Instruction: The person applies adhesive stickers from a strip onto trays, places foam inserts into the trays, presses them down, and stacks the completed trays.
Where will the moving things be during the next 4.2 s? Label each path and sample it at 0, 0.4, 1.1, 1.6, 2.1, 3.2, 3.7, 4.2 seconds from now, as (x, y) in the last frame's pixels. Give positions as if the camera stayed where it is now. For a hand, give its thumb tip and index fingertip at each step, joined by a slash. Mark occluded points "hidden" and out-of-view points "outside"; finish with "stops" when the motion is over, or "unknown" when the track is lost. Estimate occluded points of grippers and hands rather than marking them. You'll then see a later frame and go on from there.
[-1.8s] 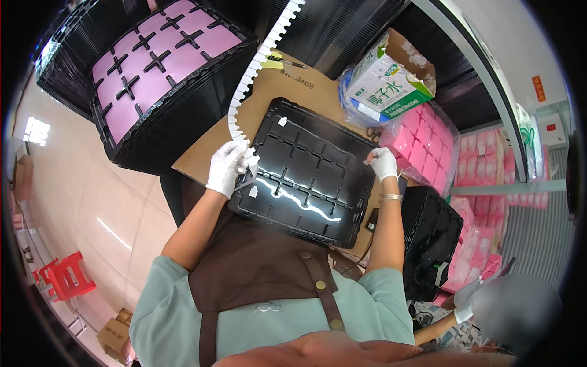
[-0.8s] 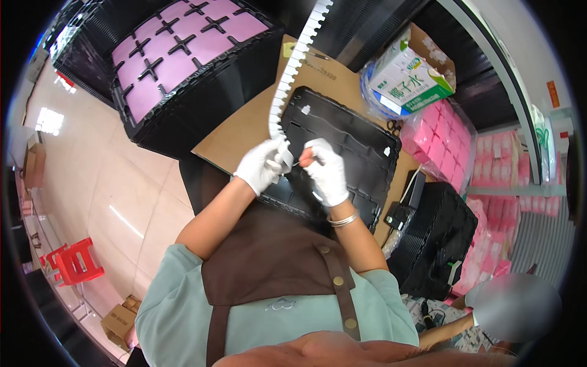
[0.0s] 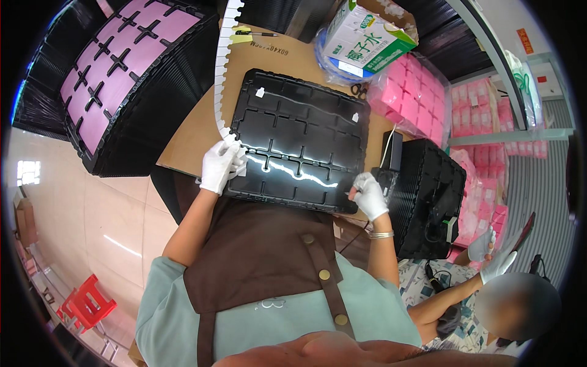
white sticker strip: (220, 75) (225, 64) (227, 55) (210, 48) (203, 37) (208, 54) (213, 58) (233, 40)
left hand: (237, 144)/(239, 148) (238, 145)/(240, 145) (240, 146)/(240, 150) (212, 146)/(213, 139) (187, 151)/(191, 148) (205, 154)/(209, 156) (203, 157)/(207, 156) (189, 159)/(177, 149)
right hand: (356, 189)/(356, 189) (362, 118)/(360, 116) (363, 119)/(362, 119) (273, 89)/(272, 89) (272, 93)/(269, 92) (258, 167)/(254, 165) (260, 165)/(254, 164) (372, 34)/(370, 39)

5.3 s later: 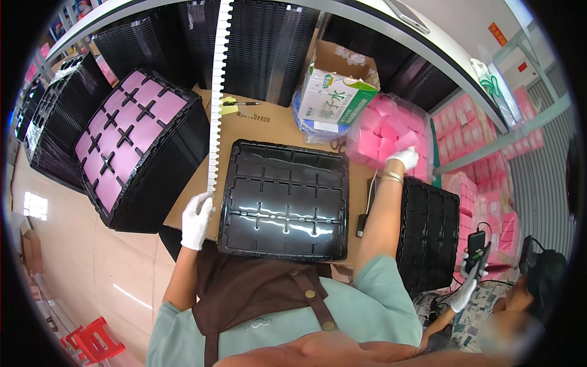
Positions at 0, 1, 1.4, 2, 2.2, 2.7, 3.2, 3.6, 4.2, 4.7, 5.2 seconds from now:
black plastic tray: (286, 199) (286, 199) (286, 199) (286, 199) (286, 199) (286, 199) (286, 199) (286, 199) (284, 198) (118, 135) (130, 129)
pink foam insert: (390, 136) (288, 177) (287, 182) (288, 200) (287, 200) (287, 200) (287, 200) (287, 200) (282, 199) (116, 133) (129, 128)
left hand: (211, 201)/(211, 193) (255, 180)/(249, 162) (244, 187)/(219, 164) (240, 213)/(222, 190) (242, 202)/(225, 182) (269, 183)/(260, 158) (265, 253)/(268, 227) (251, 257)/(243, 230) (232, 239)/(222, 225) (85, 196)/(78, 183) (101, 190)/(90, 188)
right hand: (409, 145)/(408, 143) (331, 186)/(342, 179) (337, 207)/(334, 207) (340, 230)/(337, 232) (346, 212)/(356, 204) (313, 182)/(333, 166) (300, 261)/(311, 232) (310, 262)/(330, 237) (358, 226)/(361, 228) (271, 197)/(268, 190) (219, 164)/(219, 156)

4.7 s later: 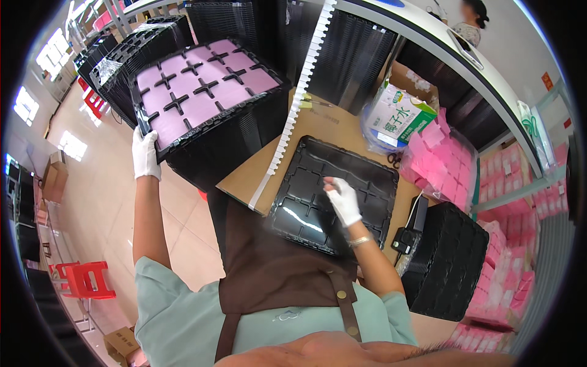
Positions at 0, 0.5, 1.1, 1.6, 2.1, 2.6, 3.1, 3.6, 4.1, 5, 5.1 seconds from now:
white sticker strip: (299, 97) (301, 94) (301, 97) (273, 98) (283, 99) (276, 100) (275, 105) (260, 106) (267, 107) (295, 111) (293, 111)
small white sticker: hidden hidden hidden hidden (293, 180) (314, 155) (311, 150) stops
small white sticker: hidden hidden hidden hidden hidden hidden (285, 172) (292, 202) (287, 208) stops
small white sticker: hidden hidden hidden hidden hidden hidden hidden hidden (284, 175) (388, 183) (386, 183)
left hand: (154, 131)/(149, 119) (168, 135)/(155, 131) (169, 140)/(149, 135) (274, 160)/(277, 164) (287, 157)/(291, 160) (270, 156)/(274, 160) (280, 159)/(283, 162) (267, 154)/(271, 156) (277, 164)/(281, 166) (292, 160)/(294, 164) (293, 160)/(296, 164)
right hand: (327, 187)/(326, 181) (285, 149)/(287, 143) (290, 153)/(289, 153) (279, 175)/(280, 174) (295, 180)/(296, 179) (317, 153)/(318, 152) (289, 175)/(289, 172) (299, 200)/(300, 198) (289, 178)/(288, 174) (388, 181)/(391, 176) (386, 178)/(391, 173)

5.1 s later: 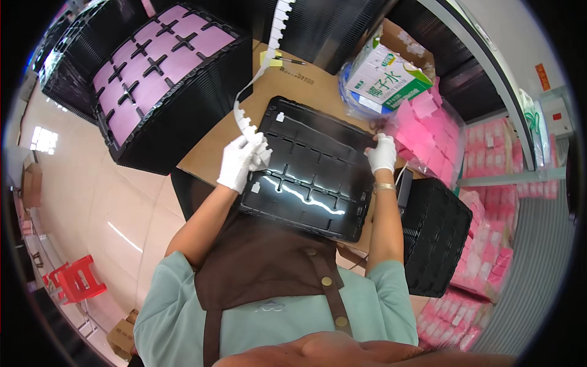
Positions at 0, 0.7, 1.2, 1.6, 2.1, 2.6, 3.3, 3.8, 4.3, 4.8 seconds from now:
white sticker strip: (257, 77) (258, 85) (249, 93) (245, 91) (272, 68) stops
small white sticker: hidden (286, 168) (351, 218) (353, 224) hidden hidden hidden hidden hidden hidden
left hand: (260, 134)/(263, 136) (272, 143)/(275, 149) (244, 139)/(244, 143) (235, 139)/(234, 141) (250, 166)/(246, 153) (256, 178)/(255, 170) (249, 179)/(250, 173) stops
right hand: (368, 147)/(374, 141) (291, 168)/(293, 166) (357, 218)/(356, 216) (361, 219)/(359, 220) (375, 153)/(373, 151) (372, 153)/(373, 152) (295, 113)/(293, 114) (291, 114)/(291, 116) (277, 181)/(272, 179) (269, 185)/(267, 184)

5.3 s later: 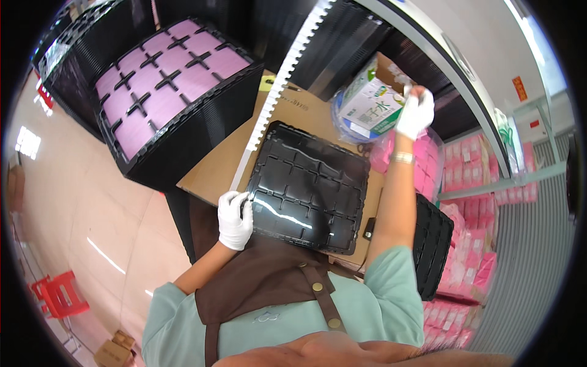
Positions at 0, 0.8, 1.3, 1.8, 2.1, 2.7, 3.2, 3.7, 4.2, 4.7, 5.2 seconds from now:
pink foam insert: (416, 162) (416, 162) (416, 162) (416, 162) (414, 151) (363, 171) (344, 186) (309, 189) stops
left hand: (247, 204)/(246, 195) (255, 191)/(255, 177) (242, 197)/(244, 190) (241, 196)/(244, 190) (232, 196)/(235, 189) (290, 158)/(293, 153) (307, 170)/(309, 165) (272, 172)/(264, 172) (267, 179)/(258, 163) (308, 180)/(309, 159) (285, 165)/(285, 147)
right hand: (408, 93)/(406, 91) (385, 144)/(403, 139) (349, 185)/(349, 182) (412, 84)/(415, 82) (393, 134)/(407, 131) (398, 153)/(375, 146) (407, 160)/(396, 154) (358, 167)/(362, 165) (359, 168)/(368, 161) (324, 180)/(340, 167) (332, 189)/(353, 175)

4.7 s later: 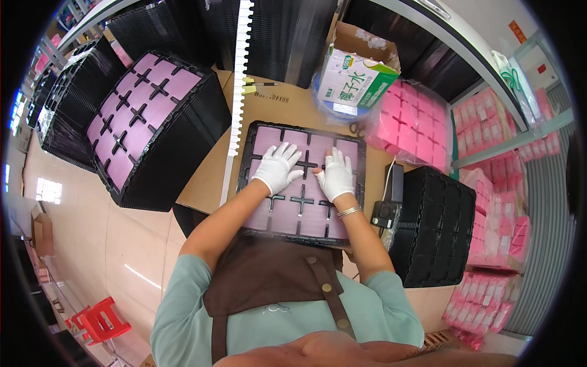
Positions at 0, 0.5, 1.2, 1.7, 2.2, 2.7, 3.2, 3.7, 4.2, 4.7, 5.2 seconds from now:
white sticker strip: (238, 90) (238, 90) (238, 90) (238, 90) (238, 90) (238, 90) (238, 90) (238, 90) (238, 90) (238, 90) (243, 79)
black plastic tray: (302, 183) (302, 183) (302, 183) (302, 183) (302, 183) (302, 183) (297, 182) (289, 179) (122, 119) (141, 109) (131, 117)
pink foam insert: (302, 183) (302, 183) (302, 183) (302, 183) (302, 183) (302, 183) (297, 182) (289, 180) (120, 117) (140, 108) (130, 116)
left hand: (299, 173)/(296, 151) (272, 163)/(270, 145) (266, 235)/(272, 214) (262, 237)/(257, 213) (267, 225)/(259, 208) (269, 175)/(265, 168) (245, 197)/(240, 193) (256, 207)/(248, 196) (99, 196)/(87, 184) (116, 172)/(107, 168) (161, 189)/(150, 181)
right hand: (317, 170)/(332, 153) (327, 178)/(349, 158) (314, 244)/(323, 222) (322, 246)/(340, 223) (331, 235)/(344, 220) (266, 155)/(264, 141) (258, 127)/(259, 125) (328, 120)/(317, 113) (379, 211)/(370, 193) (320, 193)/(315, 187) (241, 151)/(242, 145)

